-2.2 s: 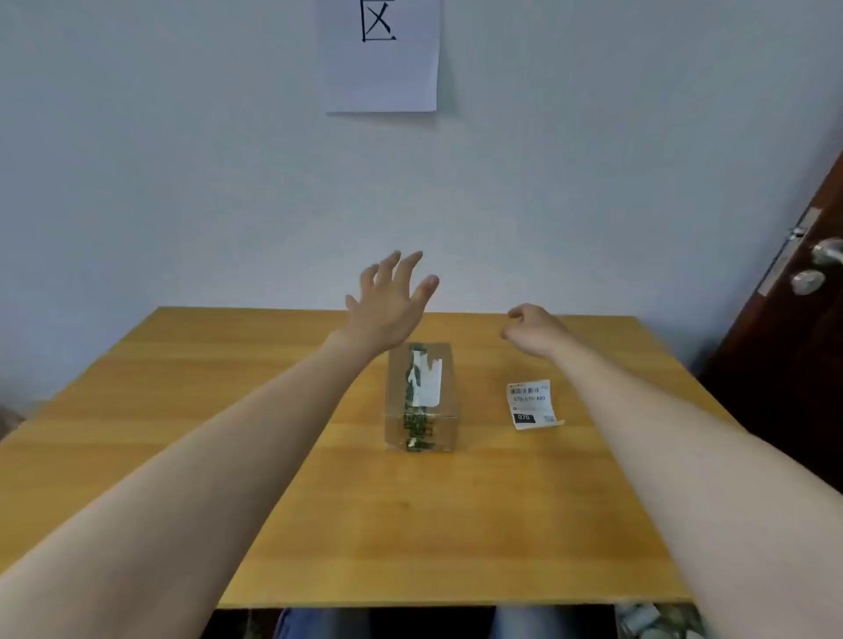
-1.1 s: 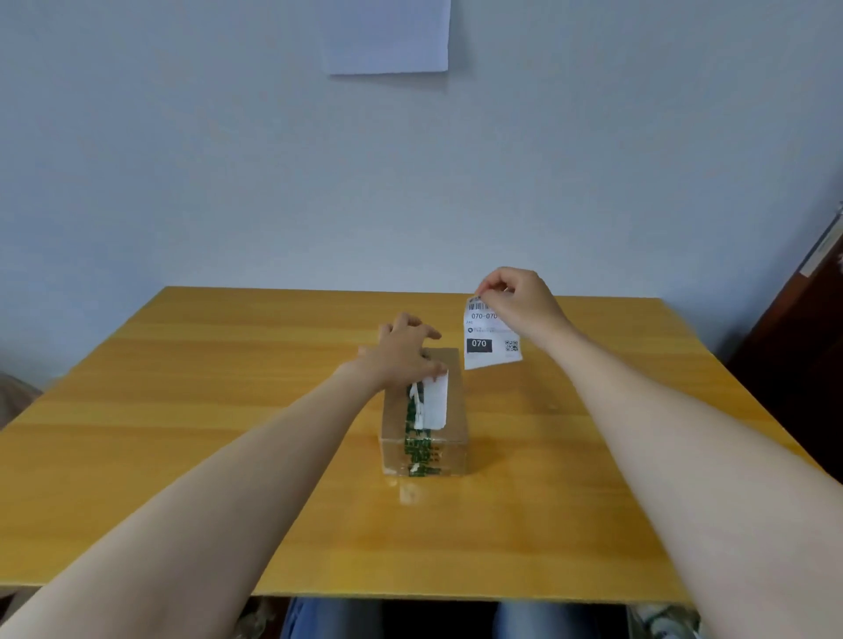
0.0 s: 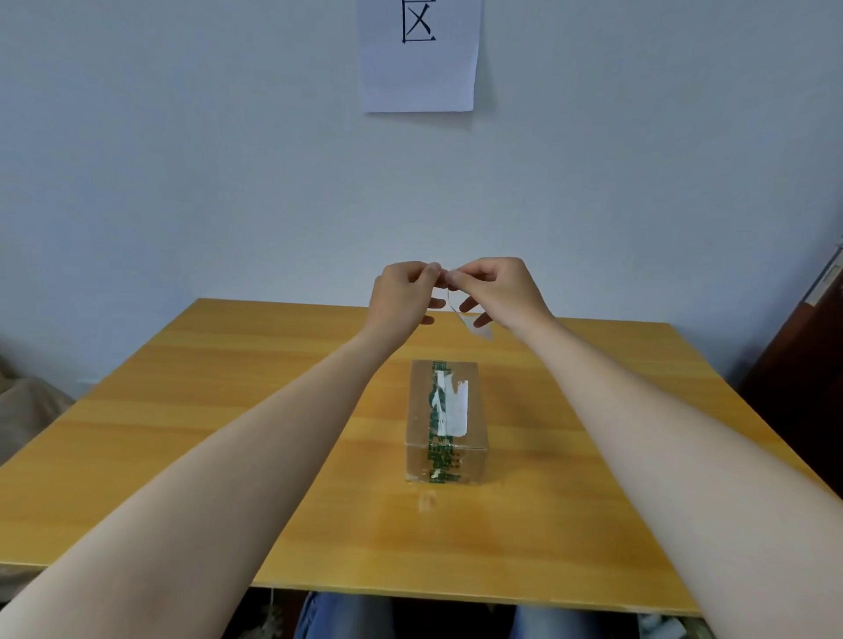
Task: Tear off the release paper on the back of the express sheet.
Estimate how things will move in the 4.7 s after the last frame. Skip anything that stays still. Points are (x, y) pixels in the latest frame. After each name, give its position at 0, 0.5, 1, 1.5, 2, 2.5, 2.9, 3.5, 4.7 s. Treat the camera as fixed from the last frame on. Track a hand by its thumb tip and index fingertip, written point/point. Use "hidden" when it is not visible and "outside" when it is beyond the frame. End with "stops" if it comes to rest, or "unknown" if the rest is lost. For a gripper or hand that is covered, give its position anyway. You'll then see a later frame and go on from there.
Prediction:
printed white shipping label: (461, 308) (457, 317) (458, 320) (464, 328) (472, 305) (473, 296) (472, 292) (472, 276) (491, 271)
blank white release paper: hidden hidden hidden hidden hidden (449, 284) (443, 286) (423, 276) (335, 318)
left hand: (428, 266)/(448, 280) (435, 267)/(449, 282) (437, 268)/(448, 285) (443, 277)/(448, 289) (437, 277)/(442, 288) (426, 279)/(435, 289) (414, 280)/(423, 290) (385, 285)/(390, 287) (308, 297)/(315, 296)
right hand: (451, 271)/(448, 279) (454, 275)/(451, 284) (454, 279)/(453, 288) (451, 287)/(453, 295) (474, 284)/(468, 292) (488, 284)/(485, 289) (498, 283)/(492, 289) (510, 276)/(502, 275) (520, 282)/(516, 278)

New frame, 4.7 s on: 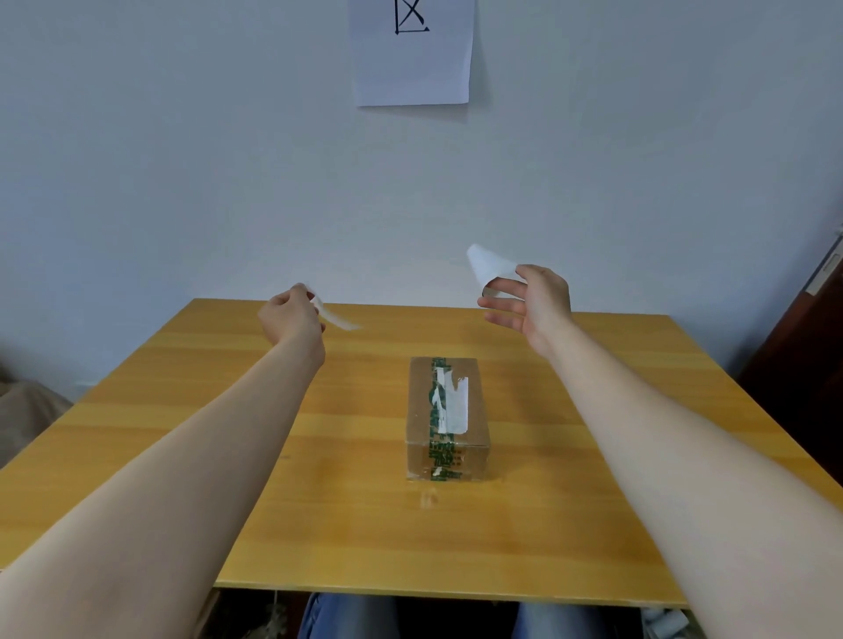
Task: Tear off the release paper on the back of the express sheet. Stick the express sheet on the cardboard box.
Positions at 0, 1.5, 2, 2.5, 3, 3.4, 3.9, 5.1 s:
printed white shipping label: (490, 266) (451, 289) (446, 301) (446, 313) (446, 332) (446, 355) (447, 378) (447, 382)
blank white release paper: (332, 316) (302, 377) stops
left hand: (304, 295)/(312, 295) (441, 293)/(437, 280) (434, 273)/(445, 296) (431, 273)/(434, 299) (439, 297)/(433, 311) (431, 323)/(427, 334) (433, 346)/(426, 352) (433, 356)/(428, 365)
right hand: (520, 277)/(515, 272) (472, 308)/(450, 287) (462, 319)/(462, 318) (465, 343)/(474, 344) (464, 370)/(476, 374) (464, 389)/(477, 391) (465, 415)/(478, 416) (463, 420)/(476, 419)

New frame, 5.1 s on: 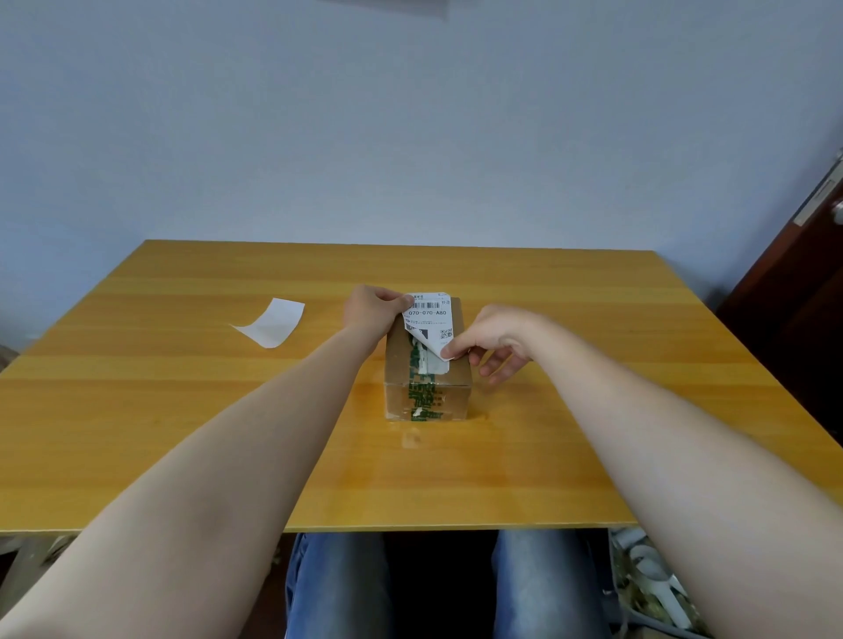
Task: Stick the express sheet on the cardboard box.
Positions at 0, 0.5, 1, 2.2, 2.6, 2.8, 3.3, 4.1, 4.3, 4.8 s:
printed white shipping label: (428, 321) (429, 322) (429, 326) (437, 335) (438, 339) (440, 342) (442, 349) (438, 348) stops
left hand: (413, 296)/(408, 305) (417, 297)/(408, 305) (417, 303)/(392, 294) (431, 333)/(401, 298) (431, 328)/(404, 303) (433, 325)/(404, 309) (432, 314)/(411, 319) (434, 313)/(413, 306) (437, 335)/(420, 310) (438, 346)/(420, 311)
right hand: (445, 359)/(459, 358) (446, 360)/(461, 359) (444, 363)/(468, 358) (435, 336)/(453, 302) (433, 328)/(454, 308) (437, 322)/(456, 311) (434, 311)/(451, 321) (438, 305)/(442, 311) (432, 332)/(444, 308) (434, 360)/(445, 311)

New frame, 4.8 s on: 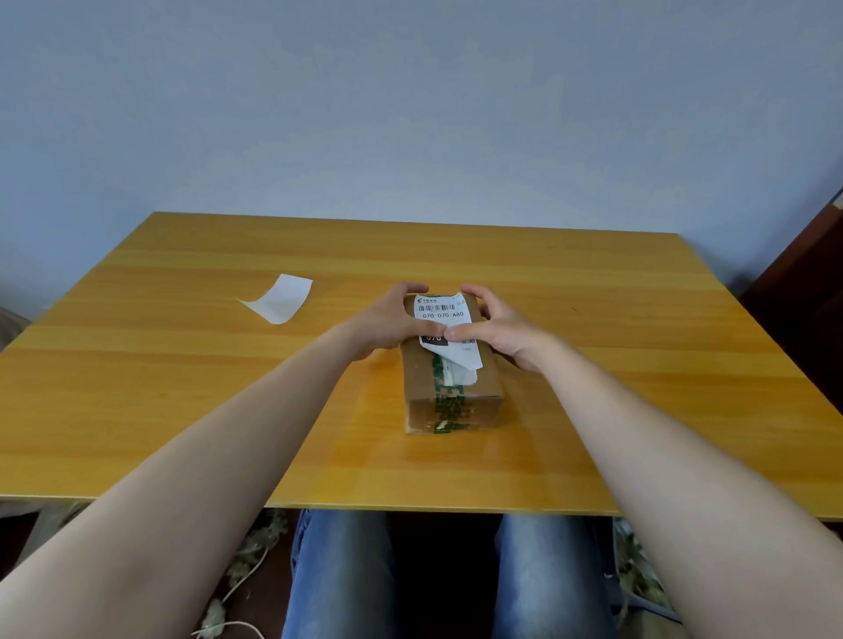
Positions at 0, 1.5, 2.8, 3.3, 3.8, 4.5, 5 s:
cardboard box with green tape: (450, 364) (450, 364) (450, 364) (450, 364) (450, 364) (477, 315) (472, 342)
left hand: (447, 327)/(430, 291) (454, 296)/(432, 305) (453, 316)/(436, 302) (455, 305)/(437, 308) (465, 291)/(446, 299) (456, 306)/(448, 281) (459, 320)/(459, 306)
right hand: (443, 341)/(456, 291) (454, 291)/(458, 306) (450, 328)/(460, 300) (452, 312)/(464, 306) (461, 292)/(470, 299) (464, 305)/(470, 287) (461, 322)/(473, 286)

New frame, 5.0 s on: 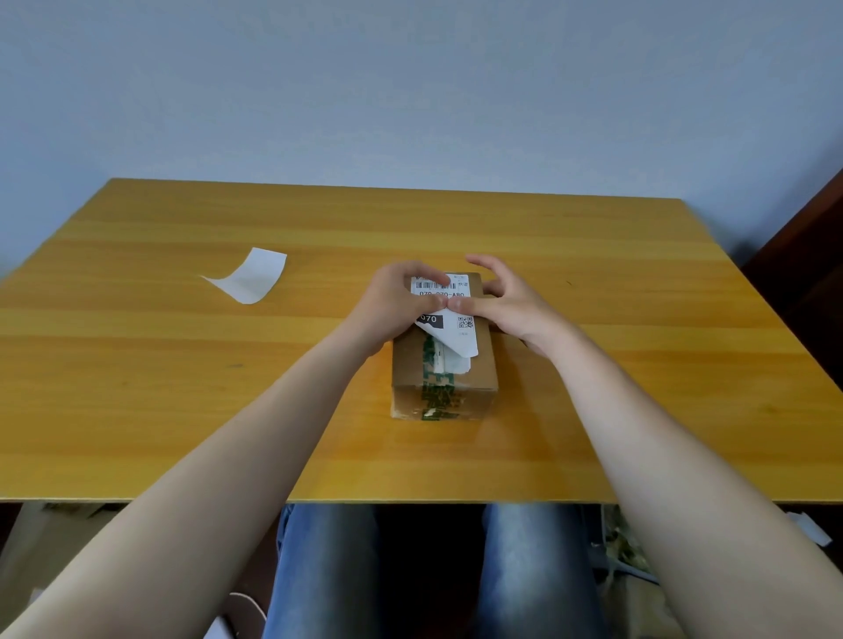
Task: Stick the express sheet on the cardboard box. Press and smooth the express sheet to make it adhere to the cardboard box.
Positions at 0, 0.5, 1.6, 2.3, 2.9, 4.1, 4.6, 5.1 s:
printed white shipping label: (445, 315) (446, 317) (442, 316) (450, 292) stops
cardboard box with green tape: (444, 348) (447, 351) (437, 353) (442, 323) stops
left hand: (445, 299)/(445, 284) (455, 304)/(446, 288) (448, 368)/(406, 275) (442, 292)/(389, 219) (461, 287)/(404, 240) (447, 283)/(401, 259) (450, 296)/(406, 258) (447, 319)/(413, 257)
right hand: (446, 301)/(460, 260) (452, 313)/(451, 275) (451, 324)/(473, 282) (461, 290)/(500, 281) (458, 285)/(492, 280) (453, 283)/(476, 257) (446, 295)/(480, 259) (446, 321)/(478, 258)

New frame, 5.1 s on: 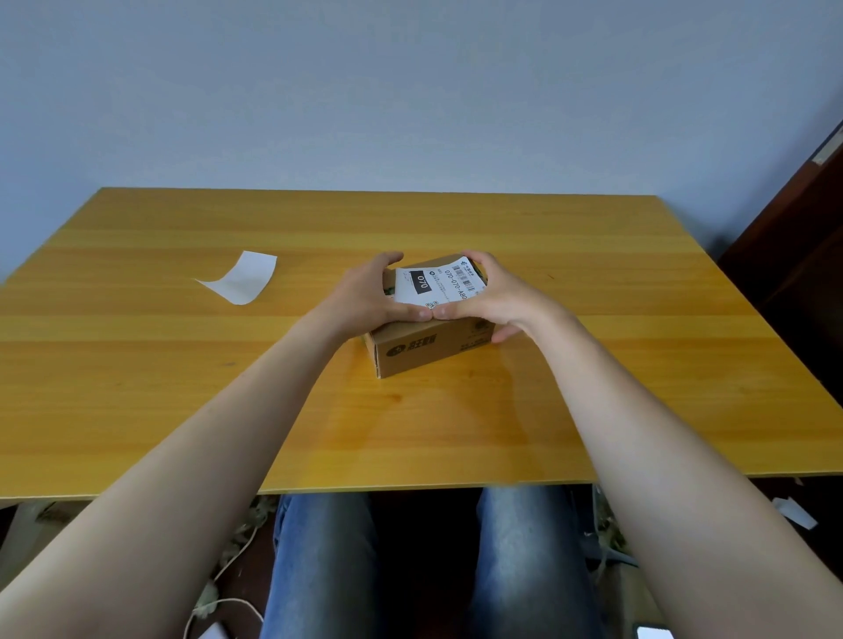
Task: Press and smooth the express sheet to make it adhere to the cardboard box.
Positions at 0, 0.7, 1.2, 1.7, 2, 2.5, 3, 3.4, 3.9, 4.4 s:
left hand: (433, 312)/(400, 254) (432, 280)/(383, 257) (425, 303)/(395, 252) (418, 324)/(398, 258) (422, 277)/(382, 254) (425, 285)/(385, 257) (415, 314)/(392, 258) (422, 292)/(388, 263) (436, 289)/(391, 311) (426, 308)/(394, 308)
right hand: (432, 313)/(462, 253) (431, 279)/(461, 262) (423, 298)/(463, 259) (424, 301)/(465, 257) (439, 273)/(465, 259) (420, 284)/(473, 274) (415, 303)/(463, 273) (441, 266)/(469, 265) (433, 279)/(465, 264) (423, 296)/(469, 268)

